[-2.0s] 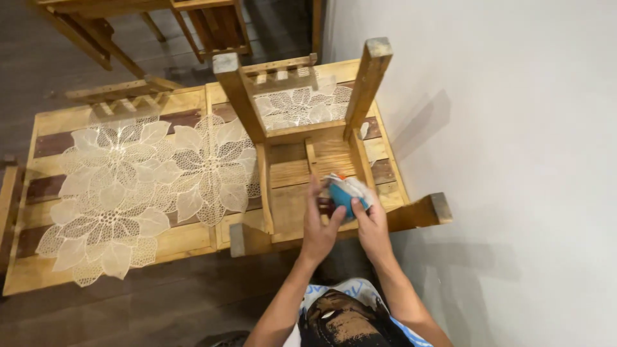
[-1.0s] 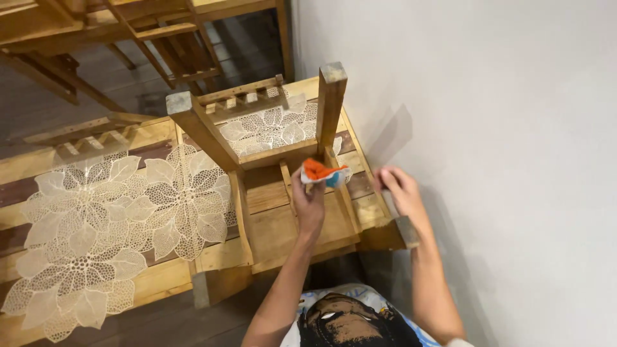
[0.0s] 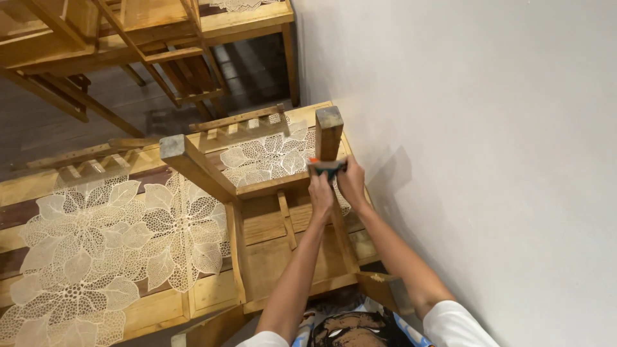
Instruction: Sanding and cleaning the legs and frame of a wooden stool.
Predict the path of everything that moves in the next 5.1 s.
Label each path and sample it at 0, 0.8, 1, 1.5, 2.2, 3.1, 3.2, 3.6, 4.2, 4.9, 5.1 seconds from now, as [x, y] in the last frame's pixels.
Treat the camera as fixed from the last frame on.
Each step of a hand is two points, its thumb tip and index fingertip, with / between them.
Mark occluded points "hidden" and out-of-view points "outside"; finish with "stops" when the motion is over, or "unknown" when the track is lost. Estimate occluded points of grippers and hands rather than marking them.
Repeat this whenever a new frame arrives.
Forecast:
blue, white and orange cleaning cloth: [328, 169] [331, 140] [329, 160] [322, 138] [322, 178] [330, 295] [327, 312] [257, 326] [226, 250] [228, 242] [228, 242]
wooden chair: [287, 231] [287, 231] [287, 231] [287, 231] [287, 231] [287, 231] [287, 231] [287, 231] [287, 231] [296, 245] [293, 244]
left hand: [323, 172]/[321, 165] [332, 155]/[314, 134] [330, 162]/[321, 152] [312, 132]/[321, 128] [315, 174]/[319, 173] [286, 337]/[298, 323] outside/[286, 341] outside [181, 301]/[166, 285] [221, 305]/[243, 317] [220, 302]/[238, 321]
right hand: [342, 166]/[342, 163] [346, 131]/[342, 128] [342, 162]/[341, 159] [352, 155]/[346, 150] [357, 202]/[350, 201] outside outside outside/[242, 345] [213, 324]/[202, 318] [347, 328]/[344, 325] outside

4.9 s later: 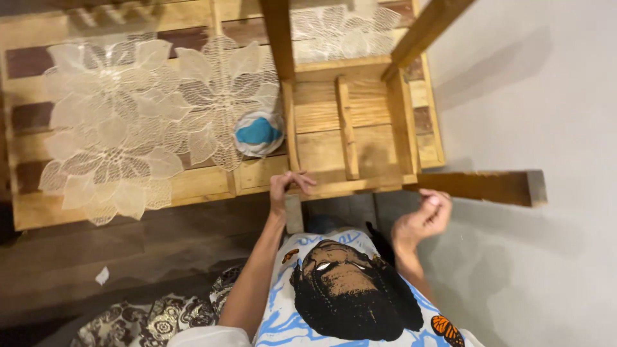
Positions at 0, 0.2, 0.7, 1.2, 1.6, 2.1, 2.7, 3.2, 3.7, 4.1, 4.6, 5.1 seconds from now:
wooden chair: [347, 129] [345, 128] [345, 130] [344, 135] [319, 137] [296, 133] [283, 144] [277, 141] [305, 136] [284, 142] [273, 130] [267, 122]
left hand: [289, 173]/[307, 187] [289, 170]/[303, 190] [292, 180]/[302, 201] [263, 186]/[278, 204] [203, 187]/[232, 200] [160, 206]/[155, 199] [220, 252]/[214, 197] [214, 208]/[237, 195] [245, 195]/[247, 197] [226, 200]/[228, 195] [215, 198]/[220, 188] [214, 194]/[217, 175]
right hand: [435, 196]/[425, 195] [508, 222]/[489, 218] [503, 180]/[470, 171] [484, 208]/[452, 193] [385, 222]/[370, 201] [207, 214]/[220, 193] [63, 252]/[120, 176] [46, 266]/[15, 219] [107, 275]/[92, 261] [296, 240]/[293, 239] [346, 243]/[353, 220] [370, 202]/[355, 194]

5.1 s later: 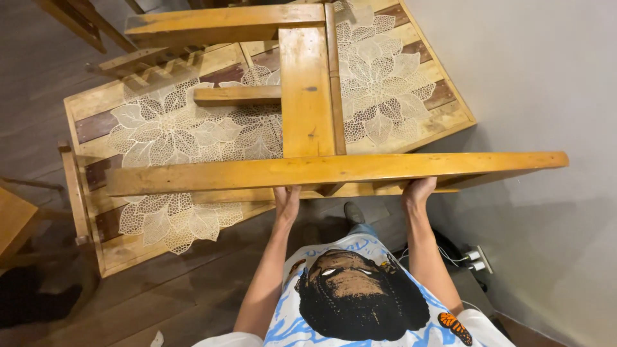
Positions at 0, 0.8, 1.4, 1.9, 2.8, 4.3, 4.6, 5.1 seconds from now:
wooden chair: [313, 125] [315, 139] [319, 167] [333, 204] [306, 304] [314, 325] [319, 307] [343, 285]
left hand: [299, 181]/[293, 169] [303, 186]/[288, 177] [308, 232]/[290, 220] [305, 274]/[312, 247] outside outside [287, 345]/[292, 329] [291, 288]/[300, 278]
right hand: [434, 163]/[417, 161] [441, 162]/[426, 160] [492, 182]/[470, 178] [571, 301]/[559, 278] outside [425, 318]/[407, 322] [413, 298]/[389, 305] [372, 288]/[377, 294]

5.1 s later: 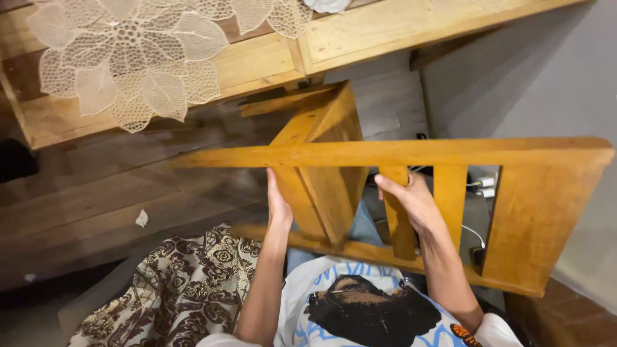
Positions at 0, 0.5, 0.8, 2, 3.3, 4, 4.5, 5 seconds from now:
wooden chair: [337, 173] [364, 167] [367, 155] [429, 106] [457, 75] [437, 53] [439, 42] [429, 41]
left hand: [269, 171]/[282, 163] [294, 151]/[307, 147] [320, 140]/[307, 140] [436, 71]/[420, 38] [462, 16]/outside [393, 9]/outside [392, 5]/outside [386, 4]/outside
right hand: [379, 179]/[384, 188] [386, 163]/[391, 174] [390, 148]/[394, 159] [392, 95]/[404, 97] [543, 123]/[529, 114] [534, 13]/[515, 19] [541, 15]/[536, 18] outside/[515, 8]

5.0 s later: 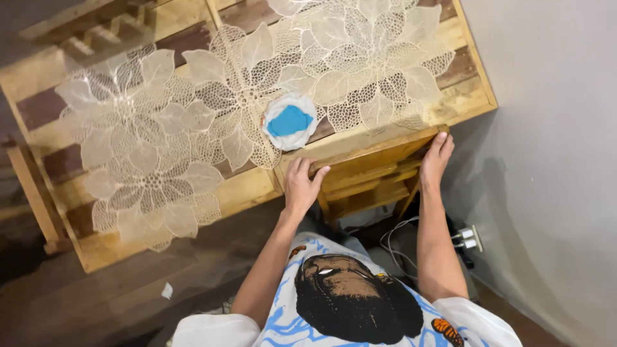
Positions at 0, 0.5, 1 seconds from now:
wooden chair: [371, 178] [362, 179] [358, 174]
left hand: [328, 170]/[314, 165] [318, 177]/[311, 166] [314, 176]/[308, 167]
right hand: [443, 135]/[440, 135] [432, 134]/[435, 130] [424, 125]/[421, 122]

